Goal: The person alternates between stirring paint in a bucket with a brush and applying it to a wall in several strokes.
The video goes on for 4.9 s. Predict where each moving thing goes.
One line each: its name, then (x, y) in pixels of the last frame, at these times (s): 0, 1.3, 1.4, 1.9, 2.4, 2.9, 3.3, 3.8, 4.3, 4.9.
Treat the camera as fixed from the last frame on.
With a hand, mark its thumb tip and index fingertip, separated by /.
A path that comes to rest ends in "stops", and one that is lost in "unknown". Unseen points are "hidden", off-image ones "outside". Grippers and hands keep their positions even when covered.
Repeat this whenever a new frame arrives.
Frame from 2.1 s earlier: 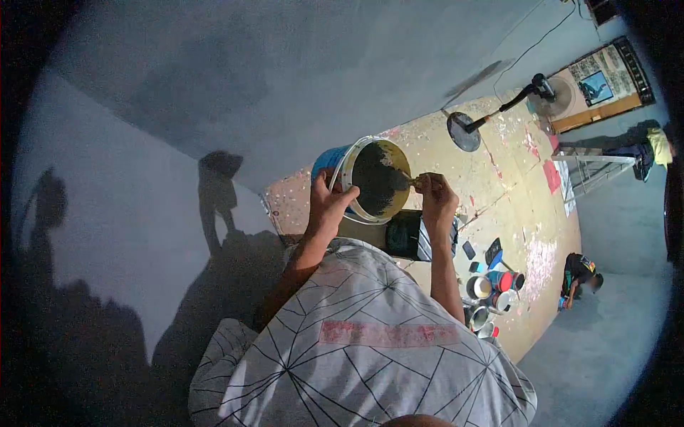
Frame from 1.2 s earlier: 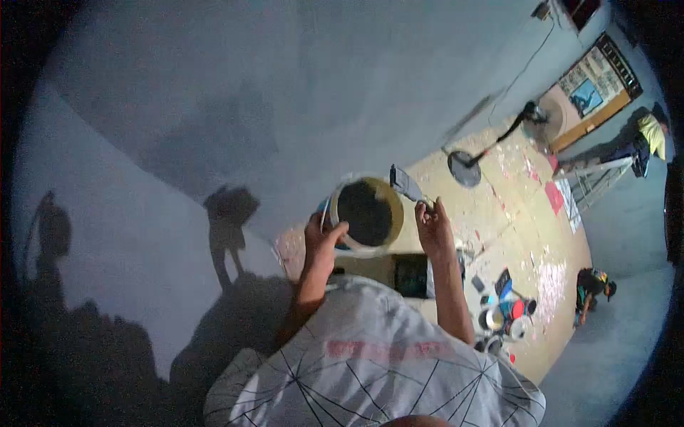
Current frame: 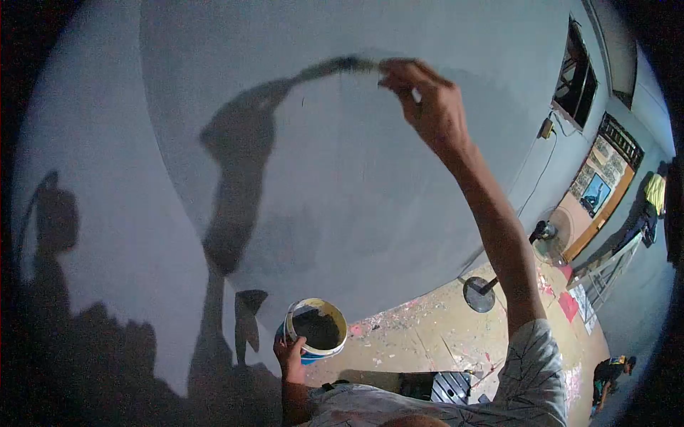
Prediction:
blue and white paint bucket: (314, 330) (349, 333) (351, 330) (341, 338) (315, 338) stops
paintbrush with red-tipped handle: (374, 67) (332, 229) (336, 186) (349, 165) (377, 47) (353, 153) (345, 124) (336, 151) (342, 91) (346, 59)
left hand: (302, 338)/(290, 332) (334, 325)/(332, 329) (332, 329)/(330, 333) (324, 339)/(320, 334) (303, 344)/(293, 341) (305, 346)/(295, 343) (306, 348)/(296, 346) (301, 348)/(292, 344) (298, 346)/(291, 343) (302, 342)/(295, 342)
right hand: (389, 90)/(385, 80) (341, 229)/(340, 224) (344, 187)/(346, 180) (345, 191)/(343, 171) (394, 71)/(384, 55) (368, 146)/(360, 142) (356, 151)/(349, 144) (356, 150)/(347, 147) (365, 93)/(353, 86) (360, 91)/(354, 76)

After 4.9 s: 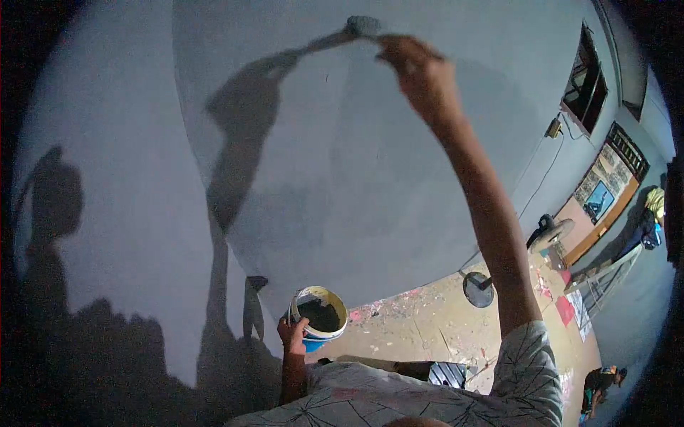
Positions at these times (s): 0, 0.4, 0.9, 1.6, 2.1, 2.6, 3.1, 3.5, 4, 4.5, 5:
blue and white paint bucket: (317, 316) (319, 318) (327, 324) (365, 343) (432, 390) (470, 398) (441, 357) (438, 323) (453, 323) (448, 331) (458, 350)
paintbrush with red-tipped handle: (374, 36) (349, 194) (361, 129) (470, 321) outside outside (524, 400) (512, 374) (515, 370) (517, 348) (509, 371)
left hand: (305, 318)/(297, 317) (308, 320)/(299, 320) (314, 322)/(312, 319) (352, 337)/(352, 336) (423, 382)/(422, 376) (460, 389)/(456, 385) (432, 351)/(429, 344) (429, 319)/(427, 309) (444, 316)/(444, 306) (438, 324)/(437, 316) (449, 345)/(447, 335)
right hand: (385, 65)/(381, 52) (353, 209)/(349, 198) (364, 162)/(358, 151) (488, 327)/(481, 321) outside outside (528, 415)/(527, 412) (518, 386)/(517, 386) (520, 385)/(519, 381) (532, 365)/(523, 356) (531, 383)/(515, 369)

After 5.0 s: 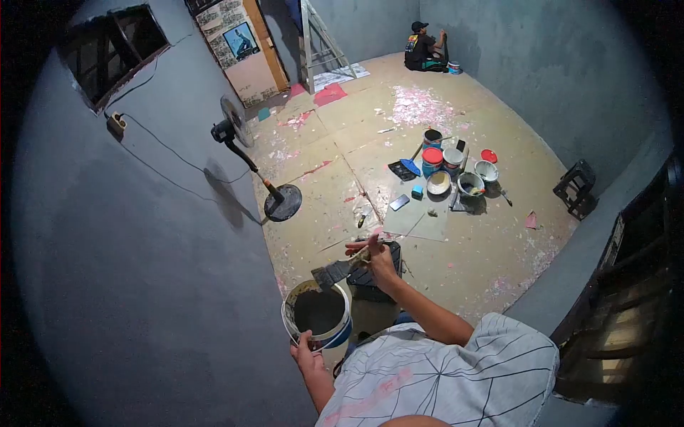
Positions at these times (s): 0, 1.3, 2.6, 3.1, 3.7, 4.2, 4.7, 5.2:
blue and white paint bucket: (317, 315) (415, 287) (411, 298) (414, 295) stops
paintbrush with red-tipped handle: (348, 266) (422, 259) (401, 294) (399, 295) (399, 295) (424, 273) (431, 281) (434, 282)
left hand: (309, 332)/(299, 327) (401, 309)/(390, 303) (403, 320)/(386, 312) (405, 315)/(390, 310) (406, 316)/(390, 311) (404, 315)/(390, 309) (407, 314)/(390, 311) (408, 316)/(384, 299)
right hand: (374, 234)/(350, 247) (419, 250)/(424, 250) (398, 296)/(402, 296) (398, 296)/(403, 294) (397, 295)/(403, 294) (427, 263)/(424, 266) (436, 283)/(432, 278) (441, 285)/(436, 280)

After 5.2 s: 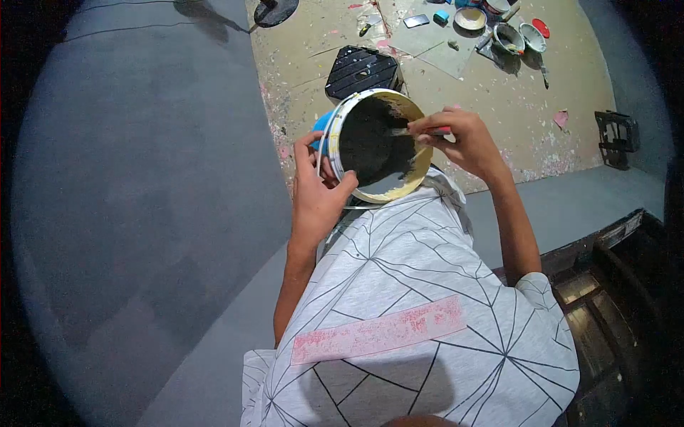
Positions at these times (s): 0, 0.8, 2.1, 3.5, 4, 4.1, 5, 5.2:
blue and white paint bucket: (375, 146) (368, 143) (436, 115) (218, 260) (217, 316) (217, 317) (230, 298) (232, 302)
paintbrush with red-tipped handle: (411, 131) (403, 136) (497, 115) (223, 208) (99, 376) (102, 401) (119, 350) (148, 324)
left hand: (352, 173)/(322, 137) (349, 173)/(320, 130) (412, 122)/(392, 82) (216, 282)/(199, 274) (223, 324)/(216, 329) (224, 325)/(218, 332) (236, 308)/(231, 314) (239, 312)/(234, 318)
right hand: (421, 140)/(415, 128) (419, 141)/(412, 131) (501, 124)/(496, 114) (217, 177)/(223, 184) (95, 370)/(90, 368) (99, 393)/(96, 396) (125, 337)/(125, 347) (146, 317)/(145, 323)

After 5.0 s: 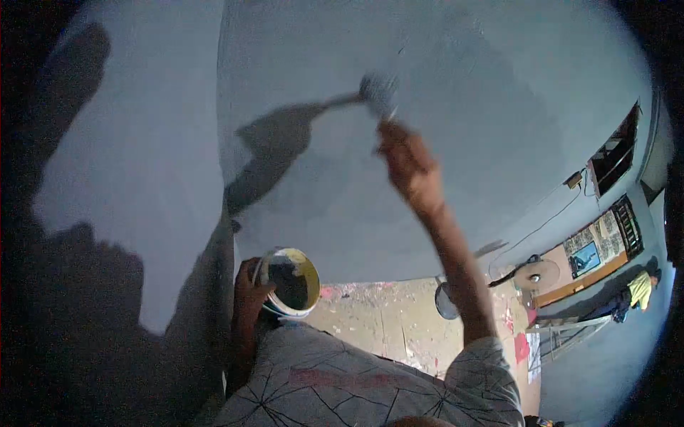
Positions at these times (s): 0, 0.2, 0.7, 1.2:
paintbrush with red-tipped handle: (385, 110) (351, 184) (398, 93) (452, 41)
left hand: (271, 284)/(258, 262) (264, 284)/(250, 263) (268, 294)/(254, 274) (264, 294)/(248, 273)
right hand: (386, 148)/(383, 134) (362, 192)/(358, 184) (391, 137)/(389, 120) (466, 61)/(460, 46)

